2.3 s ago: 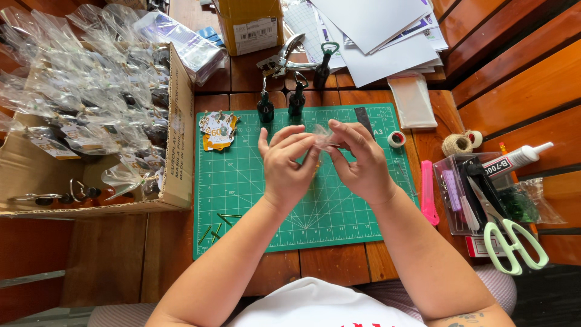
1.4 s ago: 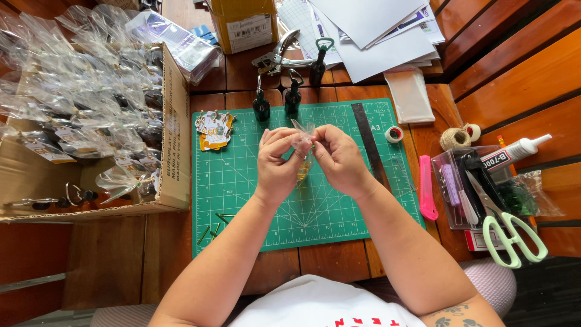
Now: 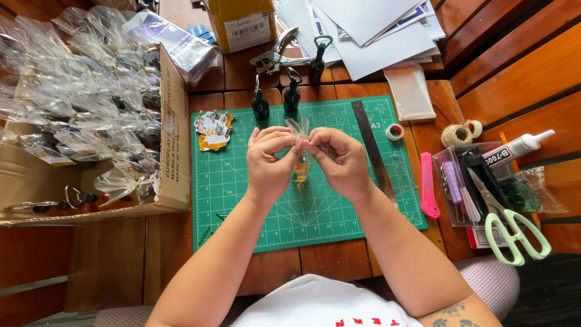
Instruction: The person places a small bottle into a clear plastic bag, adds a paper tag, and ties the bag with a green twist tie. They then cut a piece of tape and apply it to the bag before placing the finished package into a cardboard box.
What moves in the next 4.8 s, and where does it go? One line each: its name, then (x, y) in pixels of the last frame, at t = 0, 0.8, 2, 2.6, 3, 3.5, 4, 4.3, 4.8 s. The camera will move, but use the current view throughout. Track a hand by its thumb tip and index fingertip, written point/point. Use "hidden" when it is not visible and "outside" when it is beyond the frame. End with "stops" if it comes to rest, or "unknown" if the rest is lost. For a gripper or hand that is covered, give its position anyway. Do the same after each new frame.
small amber bottle in a clear plastic bag with a twist tie: (300, 156) (298, 161) (296, 159) (296, 156) (294, 155) (331, 127) (345, 124) (344, 121) (329, 117)
left hand: (306, 143)/(305, 143) (299, 148)/(298, 153) (292, 146)/(298, 149) (295, 144)/(296, 152) (299, 141)/(296, 150) (324, 131)/(320, 132) (336, 128)/(330, 128) (332, 124)/(329, 126) (319, 122)/(315, 123)
right hand: (305, 145)/(309, 147) (308, 144)/(307, 141) (309, 138)/(304, 141) (310, 138)/(305, 142) (314, 141)/(315, 140) (232, 172)/(229, 167) (210, 133)/(218, 122) (203, 126)/(214, 123) (204, 128)/(210, 129)

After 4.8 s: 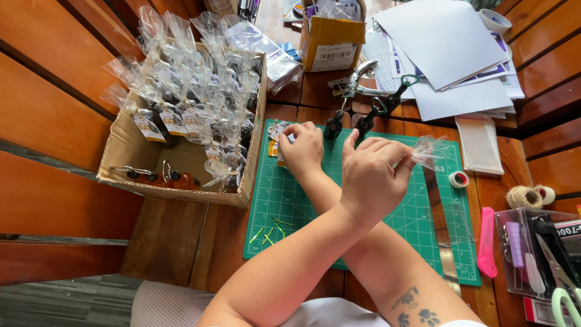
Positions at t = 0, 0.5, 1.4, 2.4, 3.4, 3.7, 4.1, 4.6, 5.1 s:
small amber bottle in a clear plastic bag with a twist tie: (425, 154) (396, 153) (394, 169) (388, 163) (388, 159) (387, 159) (389, 159) (390, 168) (390, 177)
white and orange paper tag: (285, 142) (394, 234) (403, 193) (380, 197) (388, 190) (386, 190) (387, 190) (390, 184) hidden
left hand: (412, 157)/(409, 157) (395, 158)/(390, 161) (395, 166)/(392, 170) (396, 164)/(393, 168) (397, 158)/(396, 164) (397, 158)/(395, 165) (396, 158)/(397, 165) (389, 175)/(398, 163) (385, 173)/(396, 170)
right hand: (281, 136)/(285, 138) (390, 210)/(384, 211) (402, 166)/(402, 164) (383, 176)/(392, 170) (394, 173)/(401, 160) (394, 176)/(401, 161) (399, 172)/(402, 161) (404, 169)/(400, 163) (404, 169)/(404, 155)

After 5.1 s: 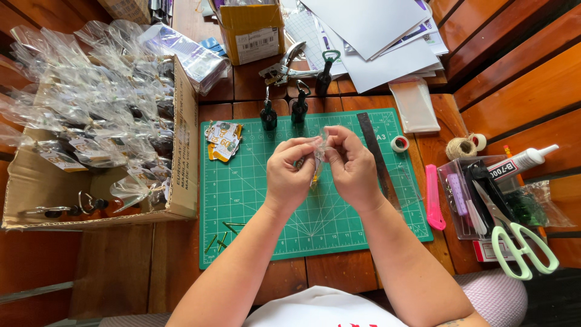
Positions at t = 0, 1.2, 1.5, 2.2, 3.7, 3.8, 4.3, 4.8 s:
small amber bottle in a clear plastic bag with a twist tie: (318, 156) (314, 156) (317, 152) (319, 150) (315, 165) stops
white and orange paper tag: hidden (304, 170) (309, 157) (309, 157) (302, 169) stops
left hand: (313, 153)/(321, 148) (321, 164)/(312, 154) (308, 166)/(314, 167) (310, 160)/(314, 163) (324, 155)/(315, 152) (324, 155)/(313, 151) (322, 156)/(313, 155) (316, 148)/(314, 147)
right hand: (330, 146)/(326, 132) (328, 144)/(327, 145) (328, 143)/(325, 144) (329, 143)/(327, 146) (327, 148)/(323, 149) (325, 148)/(322, 150) (331, 151)/(325, 151) (326, 147)/(322, 146)

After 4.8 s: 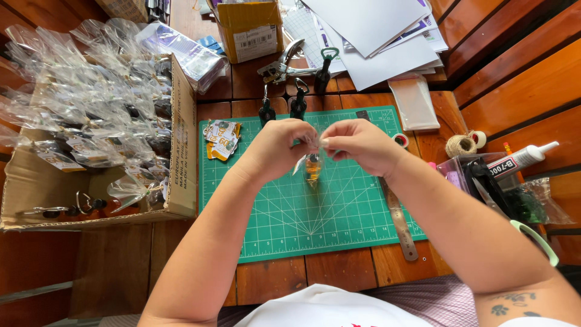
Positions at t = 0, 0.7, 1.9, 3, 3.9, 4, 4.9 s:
left hand: (315, 147)/(312, 146) (316, 151)/(314, 144) (317, 153)/(316, 123) (317, 154)/(313, 153) (307, 151)/(302, 151) (307, 152)/(301, 152) (312, 169)/(308, 160)
right hand: (325, 146)/(321, 144) (324, 143)/(322, 148) (325, 141)/(323, 144) (321, 151)/(320, 148) (314, 146)/(313, 146) (314, 147)/(312, 146) (313, 156)/(311, 158)

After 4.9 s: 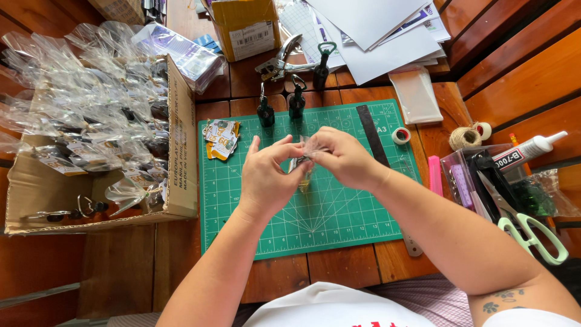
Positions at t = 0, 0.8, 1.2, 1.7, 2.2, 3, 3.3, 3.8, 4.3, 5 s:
small amber bottle in a clear plastic bag with a twist tie: (307, 165) (308, 163) (308, 163) (305, 163) (305, 163) (304, 163) (302, 164) (302, 165) (303, 157) (305, 154)
white and orange paper tag: (293, 165) (290, 166) (288, 167) (292, 168) (296, 170) (296, 170) (295, 172) (294, 174) (299, 172) (303, 172)
left hand: (311, 166)/(306, 157) (306, 156)/(304, 155) (308, 154)/(305, 155) (305, 151)/(303, 151) (304, 146)/(303, 143) (304, 149)/(302, 146) (302, 151)/(307, 137) (309, 160)/(308, 152) (307, 150)/(305, 144) (307, 148)/(305, 149)
right hand: (311, 153)/(309, 155) (311, 155)/(312, 151) (307, 155)/(307, 150) (311, 151)/(304, 144) (312, 151)/(308, 148) (308, 152)/(305, 150) (311, 154)/(315, 147) (320, 152)/(323, 141) (325, 141)/(328, 129) (307, 146)/(308, 116)

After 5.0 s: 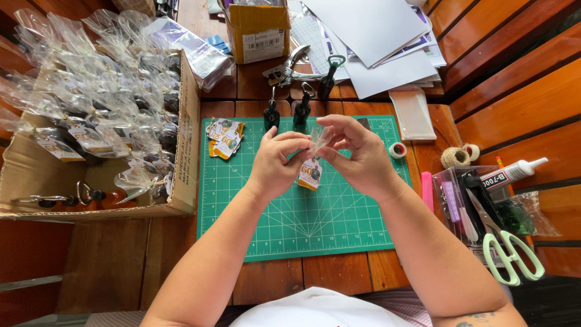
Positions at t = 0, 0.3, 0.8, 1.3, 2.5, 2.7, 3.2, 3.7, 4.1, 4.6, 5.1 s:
small amber bottle in a clear plastic bag with a twist tie: (313, 157) (313, 157) (312, 159) (313, 164) (319, 149) (315, 146) (307, 142) (311, 139) (310, 145) stops
white and orange paper tag: (310, 174) (311, 174) (316, 170) (323, 172) (319, 167) (321, 162) (315, 155) stops
small white tape roll with a red core: (398, 150) (398, 150) (398, 150) (398, 150) (398, 150) (398, 150) (398, 150) (397, 149) (390, 151) (377, 162) (367, 170)
left hand: (314, 152)/(312, 153) (315, 152)/(313, 153) (318, 150)/(317, 149) (320, 155)/(315, 151) (322, 151)/(320, 150) (319, 144)/(316, 144) (315, 140)/(309, 138) (320, 147)/(316, 129) (337, 192)/(336, 182) (362, 186)/(366, 159) (366, 179)/(364, 173)
right hand: (317, 150)/(321, 121) (321, 141)/(318, 130) (318, 144)/(322, 142) (312, 140)/(327, 143) (325, 164)/(328, 159) (325, 171)/(331, 164) (418, 164)/(422, 160) (410, 157)/(402, 149) (393, 156)/(395, 149) (391, 168)/(384, 165) (380, 173)/(371, 173)

